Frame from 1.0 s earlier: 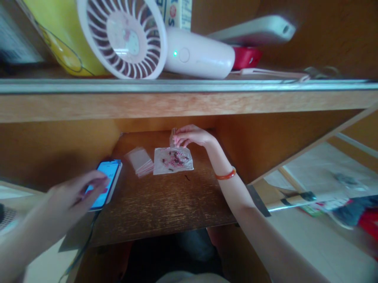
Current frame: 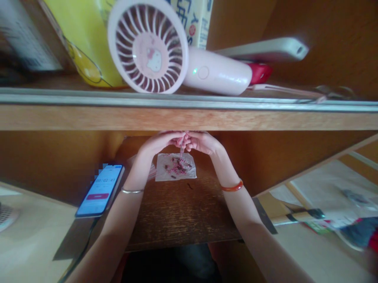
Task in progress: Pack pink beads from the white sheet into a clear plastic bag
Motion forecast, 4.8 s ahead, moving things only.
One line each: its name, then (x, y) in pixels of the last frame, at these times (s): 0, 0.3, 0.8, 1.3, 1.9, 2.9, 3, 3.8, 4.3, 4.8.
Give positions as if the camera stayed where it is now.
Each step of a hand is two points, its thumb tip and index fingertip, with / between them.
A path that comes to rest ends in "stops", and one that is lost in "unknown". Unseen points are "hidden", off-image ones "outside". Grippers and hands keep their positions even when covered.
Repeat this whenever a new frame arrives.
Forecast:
left hand: (186, 135)/(183, 142) (189, 139)/(182, 146) (185, 147)/(184, 152) (188, 149)/(184, 159) (187, 167)/(194, 164) (184, 145)/(181, 151) (183, 144)/(180, 150) (183, 145)/(180, 150) (183, 140)/(181, 148) (180, 138)/(177, 144)
right hand: (184, 132)/(181, 141) (183, 136)/(178, 147) (179, 138)/(176, 152) (182, 142)/(180, 148) (187, 142)/(187, 147) (186, 143)/(181, 143) (185, 142)/(180, 142) (183, 141)/(179, 145) (182, 137)/(177, 144) (184, 139)/(184, 145)

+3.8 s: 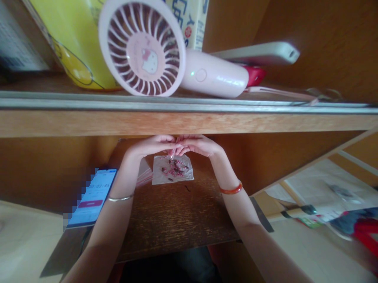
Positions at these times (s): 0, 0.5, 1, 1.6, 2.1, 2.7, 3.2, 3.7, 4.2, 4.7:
small clear plastic bag: (174, 152) (176, 150) (178, 150) (177, 150) (182, 162) (181, 161) (180, 168) (182, 166) (180, 159) (177, 163)
left hand: (180, 147)/(177, 153) (180, 142)/(178, 150) (177, 140)/(174, 147) (174, 145)/(171, 152) (180, 158)/(176, 163) (179, 156)/(175, 161) (178, 161)/(176, 166) (180, 167)/(183, 169) (178, 164)/(182, 154) (169, 167)/(173, 167)

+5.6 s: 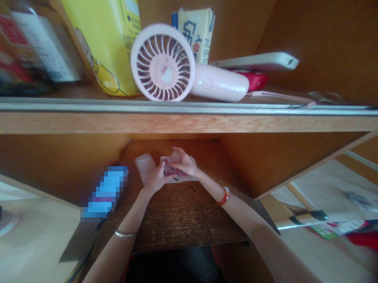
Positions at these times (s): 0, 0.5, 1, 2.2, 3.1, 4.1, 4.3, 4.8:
small clear plastic bag: (173, 161) (178, 153) (181, 148) (183, 146) (182, 146) (179, 141) stops
left hand: (175, 174)/(171, 162) (153, 155)/(155, 152) (151, 155)/(155, 154) (150, 154)/(149, 153) (167, 158)/(169, 156) (174, 147)/(174, 144) (172, 147)/(173, 143) (175, 148)/(175, 144)
right hand: (170, 164)/(172, 148) (172, 159)/(174, 142) (175, 155)/(178, 138) (177, 153)/(179, 135) (179, 151)/(179, 139) (188, 146)/(184, 141) stops

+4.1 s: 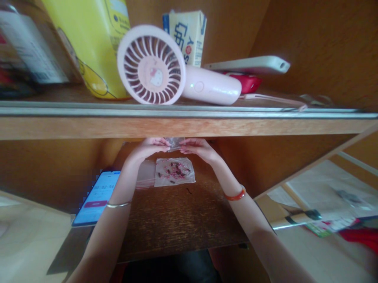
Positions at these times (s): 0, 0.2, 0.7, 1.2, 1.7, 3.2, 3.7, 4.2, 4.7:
small clear plastic bag: (175, 144) (174, 143) (175, 143) (172, 144) (176, 143) (175, 144) (175, 143) (182, 143) (187, 145)
left hand: (169, 150)/(170, 146) (168, 149)/(169, 146) (171, 151)/(170, 146) (176, 151)/(176, 148) (176, 150)/(175, 148) (178, 152)/(179, 150) (180, 152)/(180, 149) (179, 151)/(177, 153) (181, 148)/(180, 153)
right hand: (183, 148)/(180, 144) (184, 148)/(181, 143) (184, 148)/(182, 142) (183, 150)/(180, 145) (184, 149)/(183, 148) (181, 152)/(178, 151) (182, 151)/(178, 151) (182, 152)/(178, 152) (181, 153)/(176, 154)

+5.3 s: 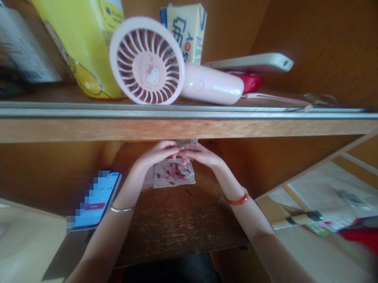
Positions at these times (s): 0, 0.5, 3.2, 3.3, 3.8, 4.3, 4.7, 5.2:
stack of clear zip bags: (148, 178) (148, 178) (140, 174) (139, 173) (139, 176) (140, 180) (138, 178) (143, 175)
left hand: (181, 149)/(177, 156) (178, 151)/(169, 157) unknown
right hand: (180, 154)/(176, 158) (176, 156)/(175, 162) (146, 177)/(147, 177) (146, 176)/(146, 169) (146, 177)/(136, 160) unknown

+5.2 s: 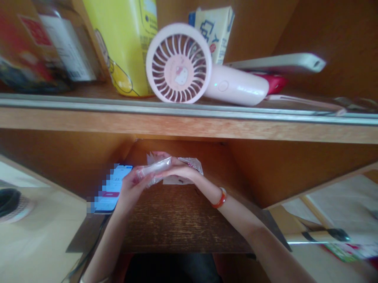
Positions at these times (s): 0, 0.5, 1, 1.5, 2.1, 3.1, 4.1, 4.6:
stack of clear zip bags: (155, 170) (166, 176) (171, 180) (177, 201) (177, 201) (179, 199) (181, 205) (181, 214)
left hand: (154, 174)/(153, 171) (161, 176)/(156, 174) (159, 168)/(163, 178) (167, 206)/(166, 200) (170, 207)/(170, 199) (168, 187)/(168, 197) (179, 208)/(174, 198) (179, 217)/(174, 210)
right hand: (158, 176)/(153, 158) (171, 177)/(166, 163) (174, 172)/(176, 169) (182, 217)/(186, 183) (185, 209)/(184, 188) (183, 208)/(181, 197) (186, 207)/(188, 194) (202, 199)/(189, 192)

